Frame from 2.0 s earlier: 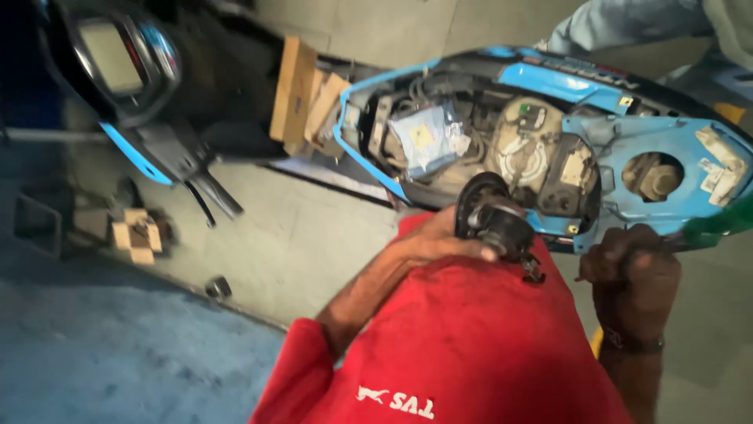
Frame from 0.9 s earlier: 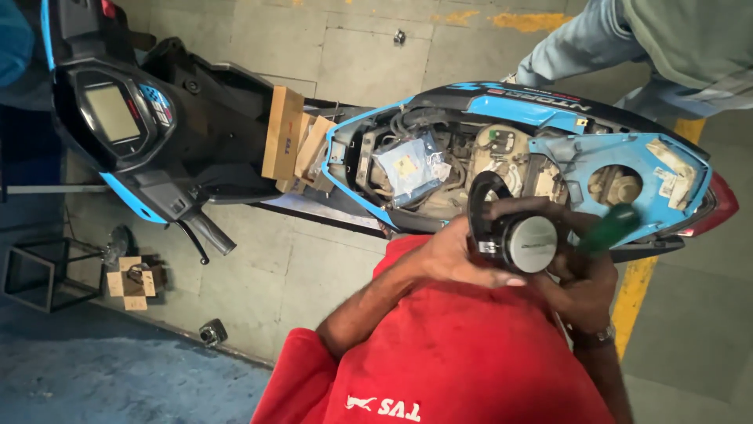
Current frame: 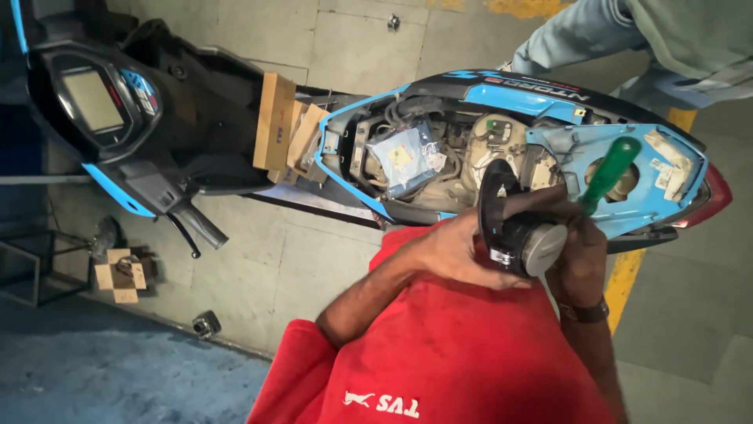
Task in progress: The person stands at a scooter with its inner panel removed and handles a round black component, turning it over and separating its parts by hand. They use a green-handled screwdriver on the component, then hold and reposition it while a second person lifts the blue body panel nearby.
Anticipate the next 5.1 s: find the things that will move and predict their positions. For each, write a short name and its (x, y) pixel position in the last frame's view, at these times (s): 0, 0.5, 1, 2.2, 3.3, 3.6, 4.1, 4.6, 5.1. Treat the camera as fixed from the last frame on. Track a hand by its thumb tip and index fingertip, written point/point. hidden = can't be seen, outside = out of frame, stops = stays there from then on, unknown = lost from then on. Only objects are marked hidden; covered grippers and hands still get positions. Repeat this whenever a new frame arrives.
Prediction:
black fuel cap assembly with silver lid: (532, 246) (545, 197) (549, 190) (536, 165) (621, 187) (561, 179) (536, 189) (546, 208) (548, 209)
black plastic ring: (493, 206) (466, 180) (473, 179) (505, 161) (528, 172) (530, 180) (508, 188) (529, 208) (557, 207)
green-handled screwdriver: (605, 179) (651, 176) (676, 191) (515, 266) (743, 358) (582, 335) (530, 315) (567, 300) (672, 206)
left hand: (516, 286)/(546, 194) (500, 205)/(512, 174) (501, 203)/(509, 187) (499, 186)/(509, 125) (495, 149)/(546, 134) (536, 206)/(546, 125) (522, 218)/(538, 144) (525, 216)/(545, 160) (525, 201)/(533, 171)
right hand: (569, 223)/(551, 206) (577, 215)/(571, 207) (579, 214)/(592, 204) (539, 206)/(567, 207) (635, 227)/(671, 234) (576, 224)/(609, 226) (545, 236)/(572, 224) (545, 241)/(585, 217) (600, 218)/(585, 203)

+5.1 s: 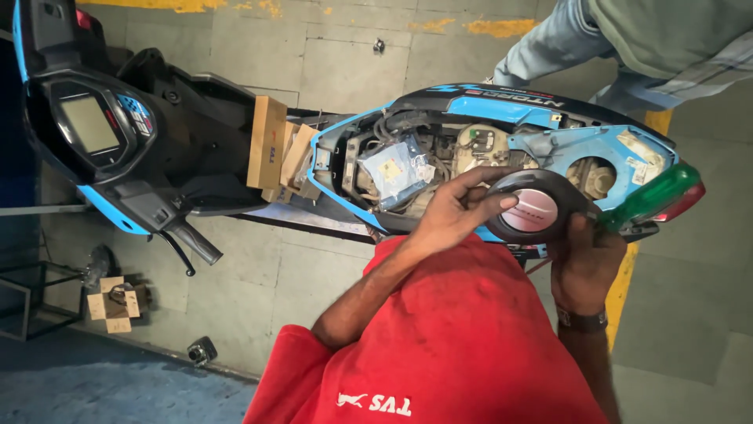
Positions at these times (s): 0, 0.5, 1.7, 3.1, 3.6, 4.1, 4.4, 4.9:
black fuel cap assembly with silver lid: (531, 210) (526, 207) (513, 193) (479, 197) (432, 186) (427, 187) (437, 191) (438, 195)
black plastic ring: (539, 207) (531, 205) (517, 192) (481, 197) (434, 187) (429, 187) (440, 191) (441, 195)
green-handled screwdriver: (645, 200) (636, 195) (664, 192) (596, 169) (486, 186) (527, 179) (698, 196) (626, 169)
blue body panel with round hole: (606, 171) (606, 171) (606, 171) (606, 171) (573, 180) (552, 170) stops
left hand: (508, 202)/(514, 174) (505, 203)/(509, 168) (485, 187)/(500, 171) (461, 174)/(471, 168) (413, 164)/(425, 161) (410, 166)/(422, 163) (420, 168)/(430, 166) (423, 172)/(433, 170)
right hand: (580, 215)/(565, 202) (573, 214)/(562, 211) (620, 210)/(578, 196) (593, 201)/(607, 189) (489, 208)/(500, 195) (522, 199)/(537, 189) (668, 209)/(688, 205) (621, 192)/(641, 183)

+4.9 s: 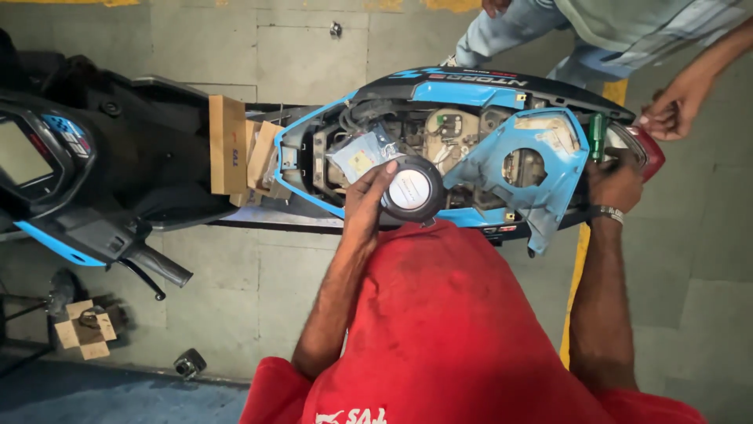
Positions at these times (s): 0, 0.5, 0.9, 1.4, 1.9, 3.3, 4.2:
black fuel cap assembly with silver lid: (409, 190) (441, 188) (487, 212) (519, 250) (506, 234) (494, 207) (498, 210)
black plastic ring: (413, 190) (443, 188) (498, 221) (528, 263) (520, 243) (508, 214) (514, 210)
green-handled screwdriver: (597, 139) hidden hidden hidden hidden (559, 139) (559, 139)
left hand: (391, 167)/(402, 162) (425, 167)/(432, 159) (446, 179)/(496, 174) (483, 282)/(520, 238) (493, 233)/(516, 199) (479, 172)/(497, 158) (484, 183)/(496, 168)
right hand: (592, 162)/(611, 151) (541, 183)/(548, 160) (508, 223)/(512, 183) (533, 230)/(561, 198) (474, 281)/(549, 181) (485, 266)/(537, 157) (492, 267)/(536, 162)

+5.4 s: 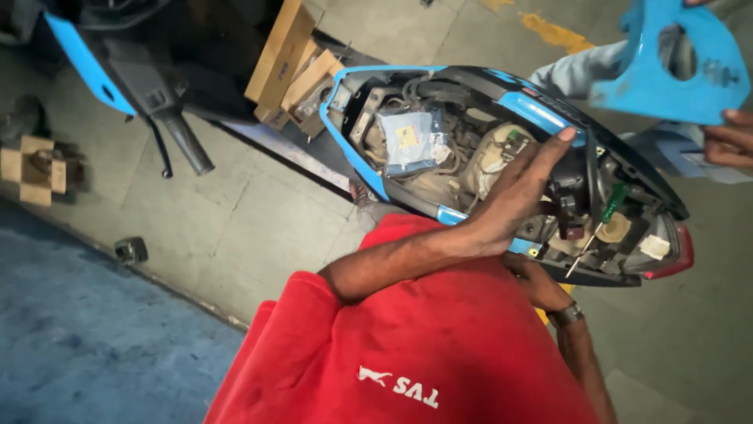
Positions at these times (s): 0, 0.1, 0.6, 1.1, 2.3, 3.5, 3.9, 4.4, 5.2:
black fuel cap assembly with silver lid: (569, 188) (566, 180) (578, 173) (574, 156) (659, 222) (664, 233) (641, 214) (655, 210) (629, 209)
black plastic ring: (594, 177) (593, 171) (592, 165) (586, 153) (680, 224) (682, 234) (660, 216) (673, 217) (644, 216)
left hand: (561, 134)/(574, 142) (559, 130)/(577, 143) (549, 131)/(586, 152) (543, 110)/(606, 156) (702, 184)/(714, 149) (709, 176)/(725, 160) (689, 157)/(707, 139) (708, 137)/(723, 114) (661, 132)/(669, 137)
right hand: (498, 278)/(489, 263) (501, 276)/(493, 262) (501, 281)/(491, 265) (501, 273)/(495, 258) (667, 222)/(678, 167) (718, 250)/(673, 173) (691, 224)/(670, 161) (730, 181)/(696, 148) (698, 179)/(665, 151)

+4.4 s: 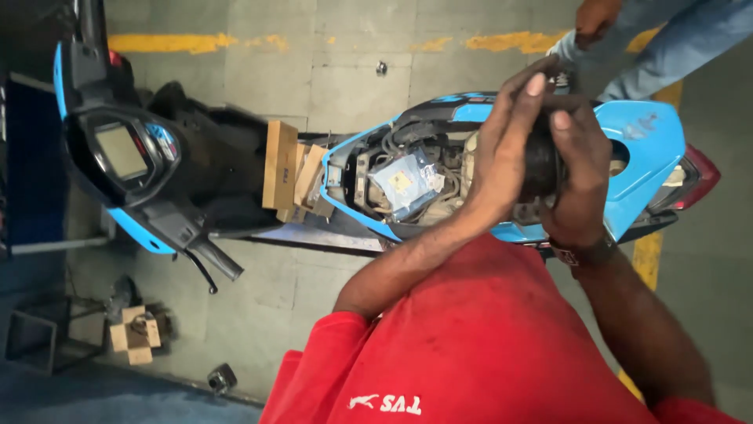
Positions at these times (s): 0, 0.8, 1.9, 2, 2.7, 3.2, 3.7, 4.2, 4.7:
black fuel cap assembly with silver lid: (539, 163) (534, 169) (550, 199) (552, 202) (500, 188) (520, 194) (518, 195) (515, 196) (523, 203)
black plastic ring: (555, 163) (548, 170) (552, 202) (556, 205) (546, 200) (546, 191) (541, 195) (534, 194) (537, 206)
left hand: (538, 93)/(555, 69) (525, 100)/(545, 99) (544, 162)/(558, 148) (544, 162)/(557, 159) (476, 139)/(511, 154) (511, 183)/(522, 153) (513, 170)/(520, 152) (514, 177)/(520, 152) (517, 181)/(524, 161)
right hand: (567, 118)/(541, 103) (558, 125)/(530, 113) (516, 236)/(571, 140) (520, 244)/(576, 146) (521, 248)/(551, 158) (521, 244)/(542, 150) (524, 249)/(542, 154) (511, 256)/(537, 157) (506, 252)/(544, 172)

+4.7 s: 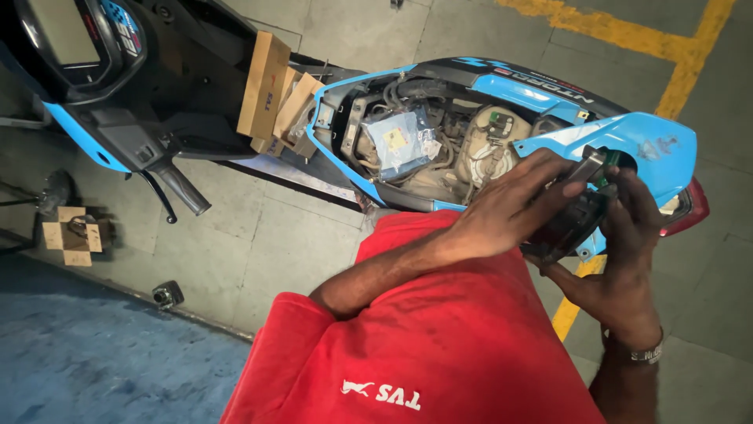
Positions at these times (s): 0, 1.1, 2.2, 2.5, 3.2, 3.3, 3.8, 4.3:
black fuel cap assembly with silver lid: (568, 218) (571, 216) (572, 208) (590, 190) (607, 204) (598, 211) (601, 191) (636, 214)
black plastic ring: (585, 226) (587, 224) (587, 213) (609, 197) (624, 207) (613, 214) (622, 194) (658, 216)
left hand: (573, 194)/(579, 170) (565, 190)/(571, 171) (586, 161)/(604, 146) (607, 153)/(612, 131) (621, 158)/(650, 129) (615, 155)/(643, 125) (620, 138)/(645, 105) (638, 169)/(665, 140)
right hand: (528, 261)/(615, 195) (534, 267)/(621, 192) (544, 266)/(632, 174) (585, 188)/(623, 139) (640, 239)/(637, 167) (635, 233)/(629, 164) (639, 218)/(627, 142) (666, 239)/(652, 168)

